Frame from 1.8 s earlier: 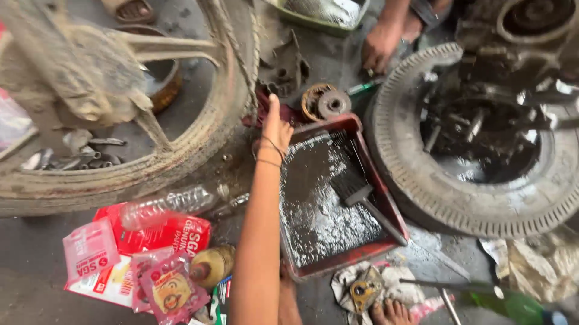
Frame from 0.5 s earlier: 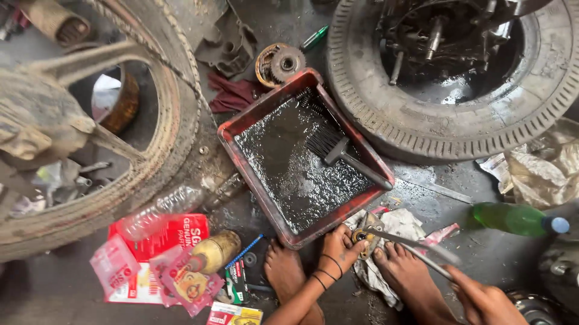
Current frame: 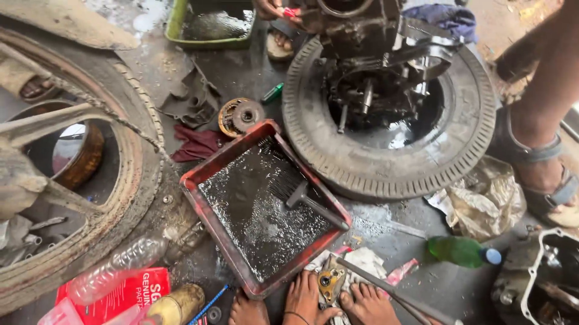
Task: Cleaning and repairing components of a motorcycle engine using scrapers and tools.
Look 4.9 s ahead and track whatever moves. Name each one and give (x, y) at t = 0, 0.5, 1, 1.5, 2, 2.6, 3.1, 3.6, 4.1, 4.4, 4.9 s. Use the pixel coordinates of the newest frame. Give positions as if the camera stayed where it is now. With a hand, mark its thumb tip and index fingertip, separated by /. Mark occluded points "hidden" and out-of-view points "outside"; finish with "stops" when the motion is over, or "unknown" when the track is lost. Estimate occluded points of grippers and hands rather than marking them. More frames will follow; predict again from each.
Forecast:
metal oil pump with brown gasket: (331, 280) (343, 267) (332, 266) (333, 257) (329, 257) (329, 253) (325, 251) (327, 248) (323, 248) (322, 246) (326, 249)
T-handle socket wrench: (394, 294) (387, 270) (386, 268) (393, 251) (424, 246) (435, 260) (431, 283) (377, 261) (376, 261) (469, 242) (445, 257)
left hand: (339, 310)/(313, 270) (330, 286)/(321, 257) (322, 280)/(313, 253) (317, 276)/(311, 245) (315, 276)/(309, 245) (316, 276)/(309, 244) (318, 273)/(308, 241) (327, 268)/(312, 241) (326, 263)/(313, 250) (321, 255)/(313, 254) (320, 257)/(317, 257)
right hand: (351, 306)/(344, 290) (354, 310)/(346, 296) (341, 305)/(330, 289) (333, 293)/(324, 279) (329, 288)/(321, 276) (334, 290)/(323, 275) (335, 287)/(322, 274) (333, 288)/(326, 276) stops

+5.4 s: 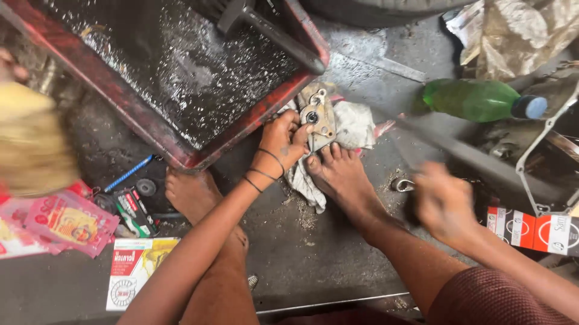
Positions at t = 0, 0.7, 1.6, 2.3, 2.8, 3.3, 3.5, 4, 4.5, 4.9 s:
metal oil pump with brown gasket: (317, 116) (319, 116) (317, 107) (317, 103) (330, 113) (332, 105) (334, 108) (332, 108) (328, 106) (323, 104)
T-handle socket wrench: (443, 149) (487, 125) (481, 136) (394, 114) (411, 126) (433, 114) (439, 123) (430, 135) (430, 135) (411, 143)
left hand: (311, 131)/(305, 131) (314, 130)/(306, 129) (306, 130)/(293, 127) (310, 131)/(302, 126) (316, 117)/(318, 83) (314, 120)/(315, 95) (317, 115)/(322, 89) (314, 112)/(312, 90) (321, 119)/(308, 82) (321, 117)/(310, 83)

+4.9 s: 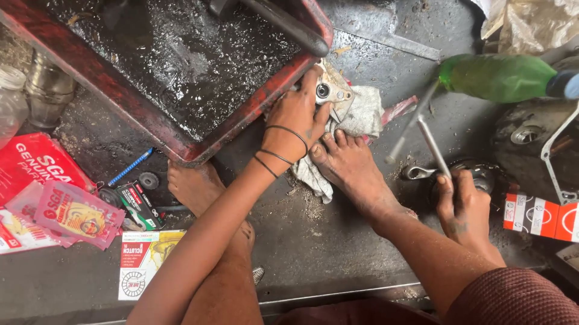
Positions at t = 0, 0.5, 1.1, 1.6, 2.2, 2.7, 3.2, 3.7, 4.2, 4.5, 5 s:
metal oil pump with brown gasket: (331, 92) (332, 92) (331, 94) (330, 88) (337, 92) (281, 138) (230, 171) (220, 179) (242, 181) (235, 152) (226, 164)
T-handle socket wrench: (427, 134) (402, 133) (406, 152) stops
flat steel scraper blade: (398, 43) (398, 43) (398, 43) (366, 24) (431, 83) (432, 169) (215, 197) (190, 195) (219, 207) (227, 184) (184, 198)
left hand: (329, 105)/(317, 69) (327, 107)/(320, 68) (333, 107)/(321, 71) (353, 111)/(307, 77) (354, 110)/(314, 73) (273, 150)/(300, 100) (199, 154)/(195, 139) (188, 159)/(178, 142) (225, 153)/(185, 137) (212, 150)/(182, 135) (193, 150)/(187, 135)
right hand: (323, 160)/(320, 150) (322, 163)/(315, 152) (374, 88)/(384, 54) (387, 76)/(406, 23) (448, 142)/(462, 141) (465, 162)/(446, 149) (290, 177)/(295, 163) (264, 175)/(272, 163) (278, 195)/(282, 185) (274, 198)/(281, 183) (264, 175)/(270, 158)

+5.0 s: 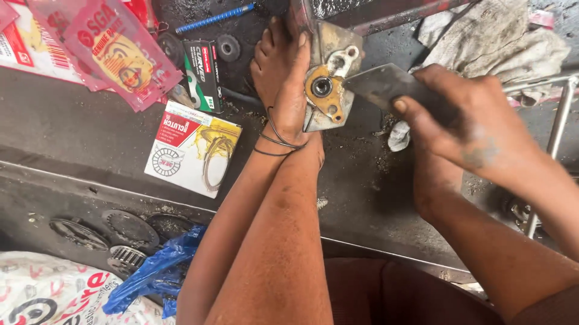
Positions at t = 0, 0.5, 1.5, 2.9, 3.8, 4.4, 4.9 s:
metal oil pump with brown gasket: (330, 78) (330, 84) (340, 99) (349, 105) (349, 101) (345, 99) (346, 95)
flat steel scraper blade: (394, 90) (392, 95) (400, 113) (411, 116) (407, 120) (410, 114) (412, 117)
left hand: (305, 42)/(293, 20) (307, 46)/(283, 21) (327, 55)/(291, 31) (332, 58)/(282, 36) (331, 57)/(295, 38) (329, 58)/(294, 32) (324, 56)/(295, 34)
right hand: (407, 105)/(414, 87) (404, 110)/(404, 98) (413, 128)/(407, 104) (417, 131)/(404, 98) (416, 136)/(411, 114) (414, 127)/(406, 105) (404, 123)/(401, 108)

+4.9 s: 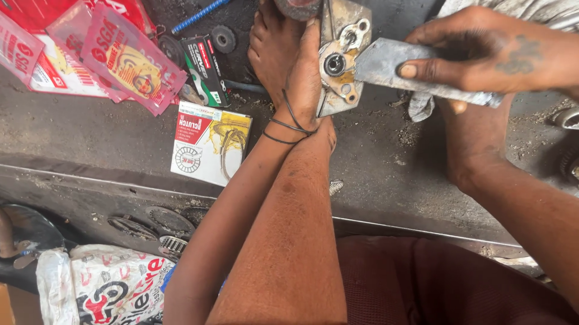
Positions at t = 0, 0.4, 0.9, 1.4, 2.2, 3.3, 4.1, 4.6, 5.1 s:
metal oil pump with brown gasket: (343, 57) (333, 53) (332, 53) (327, 50) (329, 41) (339, 48) (339, 51) (336, 56) (342, 61)
flat steel scraper blade: (412, 69) (405, 50) (413, 60) (412, 67) (393, 78) (522, 40) stops
left hand: (311, 17)/outside (306, 14)/(282, 0) (303, 21)/(279, 1) (294, 18)/(268, 3) (289, 20)/(316, 1) (307, 14)/outside (312, 19)/outside (303, 21)/(325, 9) (331, 12)/outside
right hand: (406, 78)/(405, 61) (411, 62)/(422, 36) (403, 65)/(412, 41) (401, 59)/(397, 58) (381, 78)/(384, 72) (397, 80)/(378, 46) (362, 65)/(354, 55) (400, 67)/(417, 36) (360, 75)/(364, 49)

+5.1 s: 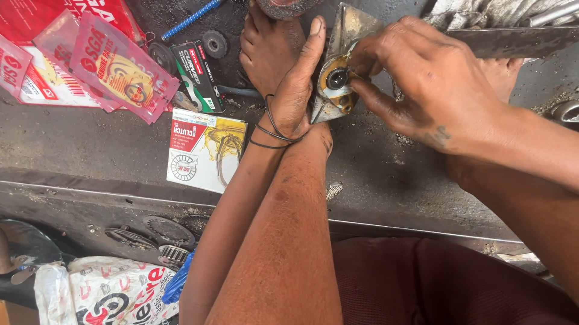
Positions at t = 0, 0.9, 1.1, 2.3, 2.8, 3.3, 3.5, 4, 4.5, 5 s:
metal oil pump with brown gasket: (340, 68) (340, 73) (336, 73) (343, 65) (345, 65) (339, 57) (342, 59) (337, 58) stops
flat steel scraper blade: (516, 42) (516, 42) (516, 42) (497, 36) (468, 46) (461, 38) (452, 30) (426, 37) (413, 42) (416, 46)
left hand: (328, 21)/outside (332, 27)/(273, 1) (328, 27)/(278, 3) (317, 13)/outside (320, 14)/outside (317, 21)/outside (320, 18)/outside (311, 23)/outside (294, 34)/(303, 18) (308, 16)/outside
right hand: (359, 83)/(362, 58) (358, 79)/(363, 60) (355, 77)/(356, 60) (443, 54)/(491, 19) (501, 81)/(488, 70) unknown

